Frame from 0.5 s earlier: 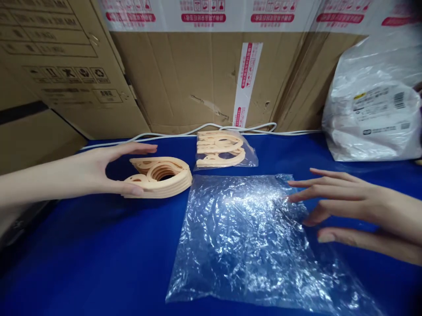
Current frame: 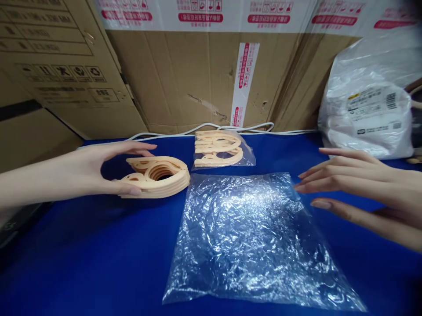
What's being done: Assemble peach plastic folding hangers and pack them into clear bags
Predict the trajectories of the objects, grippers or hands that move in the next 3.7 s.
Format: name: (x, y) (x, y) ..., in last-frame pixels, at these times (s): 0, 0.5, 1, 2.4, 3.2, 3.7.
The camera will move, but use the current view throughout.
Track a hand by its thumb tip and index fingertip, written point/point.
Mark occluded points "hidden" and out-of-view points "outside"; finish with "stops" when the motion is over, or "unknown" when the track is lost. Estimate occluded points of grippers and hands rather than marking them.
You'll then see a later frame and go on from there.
peach plastic folding hanger: (154, 172) (225, 207) (249, 230) (315, 204) (250, 204) (229, 199)
left hand: (144, 179)/(149, 148) (212, 223)/(214, 173) (244, 269)/(237, 195) (231, 315)/(245, 211) outside/(248, 217) outside/(251, 215)
right hand: (317, 206)/(298, 198) (302, 224)/(280, 180) (286, 226)/(267, 193) (315, 215)/(292, 174) (278, 209)/(265, 176) (258, 204)/(255, 177)

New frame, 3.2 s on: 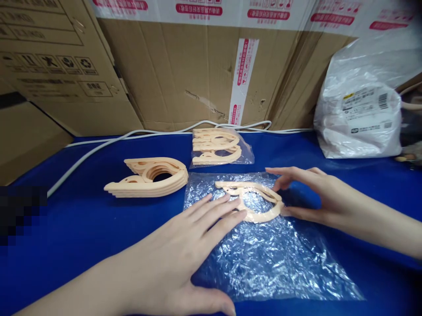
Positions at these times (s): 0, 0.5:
peach plastic folding hanger: (249, 202) (229, 197)
right hand: (277, 206)/(264, 174) (258, 202)/(254, 174)

